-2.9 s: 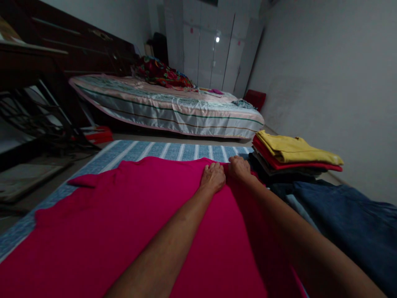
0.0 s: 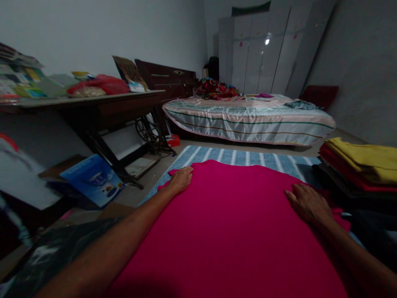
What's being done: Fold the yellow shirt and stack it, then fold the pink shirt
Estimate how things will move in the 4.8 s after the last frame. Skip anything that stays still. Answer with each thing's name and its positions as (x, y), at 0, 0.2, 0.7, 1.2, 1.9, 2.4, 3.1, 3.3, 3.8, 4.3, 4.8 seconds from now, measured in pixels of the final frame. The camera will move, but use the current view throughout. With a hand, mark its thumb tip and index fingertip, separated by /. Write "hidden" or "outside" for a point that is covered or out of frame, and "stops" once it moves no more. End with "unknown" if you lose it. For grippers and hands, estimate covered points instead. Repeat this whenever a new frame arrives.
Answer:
pink shirt: (226, 225) (227, 224) (225, 235) (225, 235) (225, 235) (225, 235) (225, 235) (225, 235) (225, 235) (218, 220) (219, 225)
left hand: (191, 175)/(195, 174) (189, 174)/(194, 172) (204, 174)/(202, 168) unknown
right hand: (286, 192)/(291, 194) (286, 192)/(291, 194) (287, 189)/(293, 191) (287, 189)/(292, 190) (305, 216)/(306, 208) (311, 279)/(310, 252) outside/(332, 283) (314, 287)/(317, 259) outside (372, 287)/(366, 286) outside

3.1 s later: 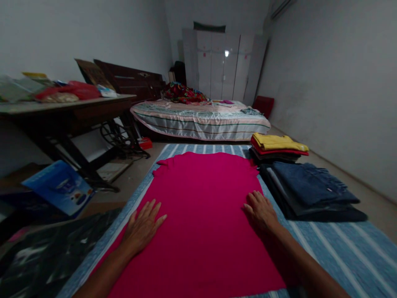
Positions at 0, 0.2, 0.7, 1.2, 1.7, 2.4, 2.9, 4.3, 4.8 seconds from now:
pink shirt: (202, 203) (202, 203) (202, 203) (196, 189) (197, 189) (203, 190) (205, 192) (205, 200) (205, 200)
left hand: (157, 222)/(163, 216) (156, 222)/(162, 216) (227, 197)/(226, 191) (251, 191)/(248, 183) (255, 194)/(252, 185) (259, 196)/(254, 185) (263, 197)/(256, 185) (268, 198)/(263, 189) (269, 225)/(265, 212)
right hand: (245, 205)/(248, 195) (241, 197)/(244, 189) (255, 198)/(254, 198) (257, 188)/(257, 189) (257, 191)/(259, 192) (263, 213)/(261, 218) (268, 223)/(267, 225) (266, 255)/(257, 243) (266, 273)/(267, 253)

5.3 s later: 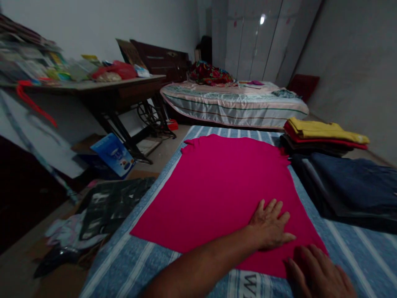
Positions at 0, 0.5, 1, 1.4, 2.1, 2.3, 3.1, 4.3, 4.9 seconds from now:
left hand: (298, 237)/(289, 214) (277, 211)/(274, 199) (287, 198)/(279, 184) (286, 197)/(279, 186) (213, 196)/(208, 183) (206, 204)/(199, 188) (182, 196)/(182, 184) (193, 187)/(190, 174) (193, 186)/(190, 174)
right hand: (290, 261)/(290, 246) (283, 260)/(288, 240) (275, 221)/(283, 208) (293, 248)/(300, 233) (286, 272)/(296, 243) (256, 269)/(264, 239) (149, 276)/(159, 237) (151, 266)/(161, 227) (216, 211)/(227, 194)

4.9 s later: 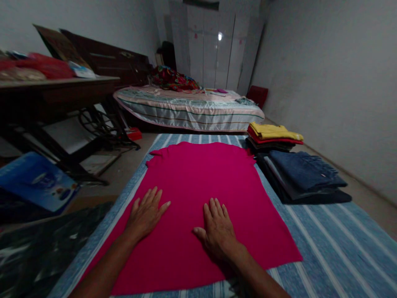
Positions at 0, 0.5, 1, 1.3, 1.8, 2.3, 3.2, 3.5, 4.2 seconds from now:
left hand: (165, 205)/(160, 192) (164, 204)/(159, 191) (159, 205)/(157, 195) (156, 208)/(156, 197) (158, 206)/(153, 195) (163, 190)/(157, 182) (161, 192)/(157, 183) (161, 193)/(156, 182) (178, 177)/(171, 170)
right hand: (194, 229)/(205, 205) (211, 220)/(222, 201) (238, 210)/(247, 197) (240, 206)/(251, 194) (247, 206)/(255, 194) (236, 200)/(243, 188) (239, 199)/(246, 187) stops

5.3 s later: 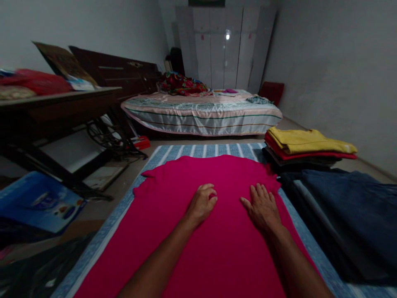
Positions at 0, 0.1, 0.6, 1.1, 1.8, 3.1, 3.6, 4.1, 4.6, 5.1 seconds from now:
left hand: (214, 198)/(217, 198) (217, 197)/(220, 197) (221, 201)/(223, 199) (221, 200)/(224, 201) (212, 190)/(214, 195) (213, 196)/(215, 197) (139, 187)/(138, 194) unknown

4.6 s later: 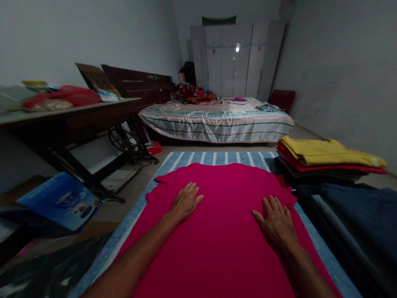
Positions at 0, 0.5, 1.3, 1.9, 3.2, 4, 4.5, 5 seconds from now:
left hand: (201, 197)/(199, 190) (208, 178)/(203, 172) (197, 173)/(196, 170) (198, 172)/(194, 170) (198, 172)/(194, 168) (195, 190)/(188, 182) (191, 229)/(183, 211) (183, 245)/(174, 223)

